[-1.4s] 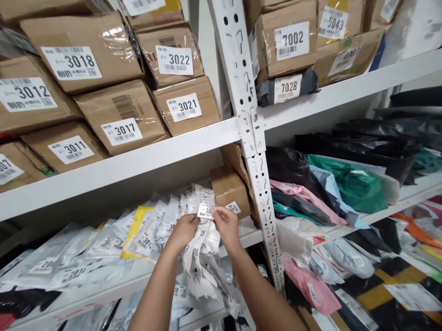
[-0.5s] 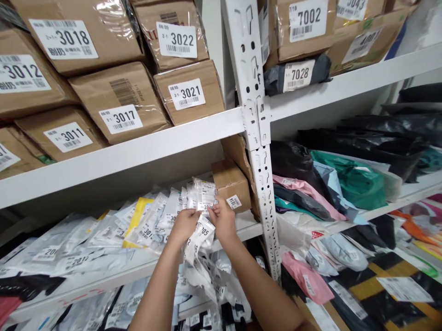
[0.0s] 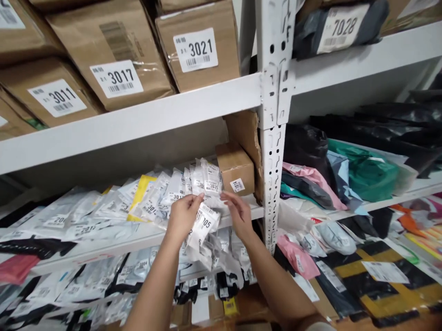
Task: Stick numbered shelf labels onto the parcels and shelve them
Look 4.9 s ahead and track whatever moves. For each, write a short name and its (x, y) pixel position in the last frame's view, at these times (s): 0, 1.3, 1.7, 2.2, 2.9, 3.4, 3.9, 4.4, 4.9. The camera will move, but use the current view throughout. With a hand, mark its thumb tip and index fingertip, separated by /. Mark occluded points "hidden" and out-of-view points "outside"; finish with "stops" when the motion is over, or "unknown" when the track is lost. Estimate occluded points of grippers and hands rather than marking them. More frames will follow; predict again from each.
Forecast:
long strip of numbered labels: (203, 234) (201, 321) outside outside outside outside outside outside outside
left hand: (203, 197)/(201, 208) (190, 315)/(183, 324) outside outside outside outside outside outside outside
right hand: (224, 207)/(219, 195) (217, 274)/(219, 262) (212, 281)/(211, 283) outside outside outside outside outside outside

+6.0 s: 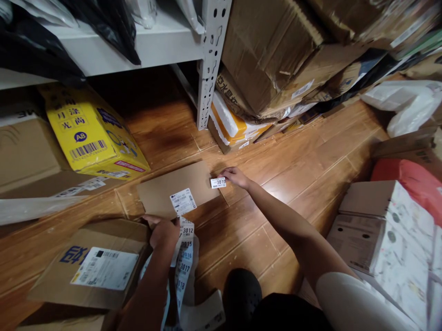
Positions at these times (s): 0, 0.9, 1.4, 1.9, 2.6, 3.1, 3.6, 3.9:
long strip of numbered labels: (181, 271) (180, 278) (176, 270) outside outside hidden hidden hidden
flat brown cardboard box: (178, 192) (177, 193) (176, 195) (199, 200) hidden hidden hidden hidden
left hand: (178, 218)/(152, 219) (175, 220)/(140, 218) (170, 223)/(139, 220) unknown
right hand: (220, 174)/(219, 179) (215, 183)/(213, 185) (208, 178)/(211, 169) (220, 198)/(223, 185) unknown

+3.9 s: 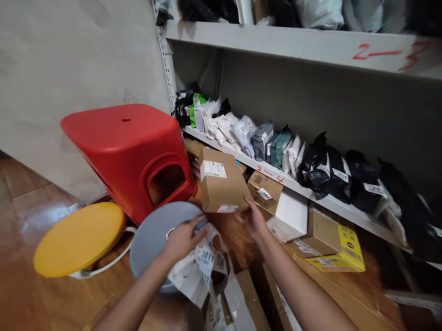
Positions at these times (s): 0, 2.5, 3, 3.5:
long strip of numbered labels: (202, 268) (160, 224) (174, 234) hidden
flat brown cardboard box: (224, 181) hidden hidden (201, 149)
white number label 3010: (227, 209) hidden hidden (195, 153)
white number label 3015: hidden (160, 208) (181, 207) (198, 202)
left hand: (207, 226)/(206, 216) (124, 193)/(130, 201) (167, 189)/(162, 195) unknown

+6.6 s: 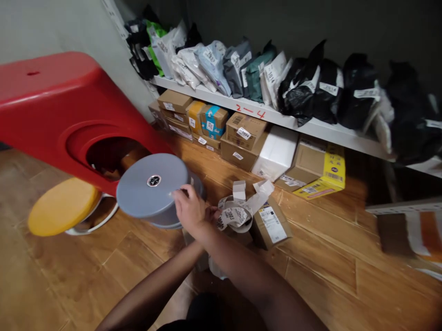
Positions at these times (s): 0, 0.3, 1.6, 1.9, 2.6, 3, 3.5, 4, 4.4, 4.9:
long strip of numbered labels: hidden hidden (253, 211) (263, 213) (267, 223) (279, 241) (278, 230) (277, 238) (274, 232) (271, 237)
white number label 3015: (173, 195) (212, 186) (277, 188) (268, 194) (270, 206) (275, 213) (274, 205) (271, 194) (268, 192) (276, 186)
right hand: (176, 199)/(172, 197) (220, 193)/(216, 182) (281, 188)/(281, 189) (283, 189)/(283, 186) (282, 205)/(280, 203) (295, 218)/(287, 212) (287, 212)/(282, 207) (287, 200)/(287, 201) (292, 206)/(281, 199) (293, 197)/(290, 199)

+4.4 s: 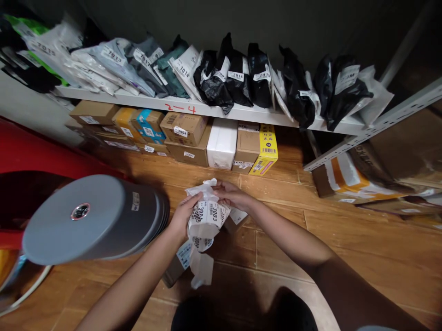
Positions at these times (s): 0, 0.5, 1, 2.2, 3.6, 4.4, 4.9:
long strip of numbered labels: (205, 221) (206, 225) (205, 226) (203, 215) (199, 215) (216, 201) (160, 182)
white number label 3015: (210, 183) (217, 175) (216, 193) hidden hidden hidden hidden
left hand: (207, 193)/(208, 193) (206, 203)/(206, 204) (205, 199)/(206, 204) (204, 192)/(202, 190) (201, 189)/(202, 196) (196, 217)/(206, 204) outside
right hand: (214, 191)/(211, 187) (217, 182)/(219, 184) (210, 199)/(209, 194) (209, 206)/(205, 195) (215, 200)/(211, 197) (253, 170)/(246, 170) (300, 214)/(277, 203)

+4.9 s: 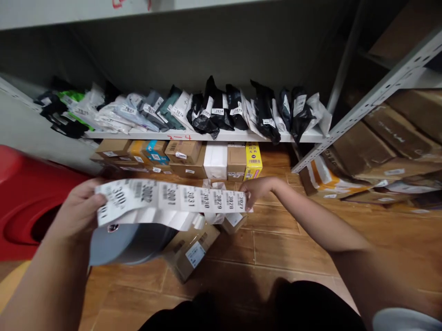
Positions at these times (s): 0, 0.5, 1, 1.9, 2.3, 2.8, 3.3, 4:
long strip of numbered labels: (173, 200) (209, 221) (228, 245) (214, 220) (215, 218) (214, 224) (215, 246) (224, 244)
left hand: (114, 197)/(112, 198) (193, 237)/(198, 236) unknown
right hand: (250, 210)/(243, 205) (240, 222)/(236, 211) (221, 291)/(226, 294) (219, 214)/(222, 213) (220, 224)/(221, 228) (216, 220)/(215, 215) (223, 238)/(225, 239) (228, 228)/(229, 229)

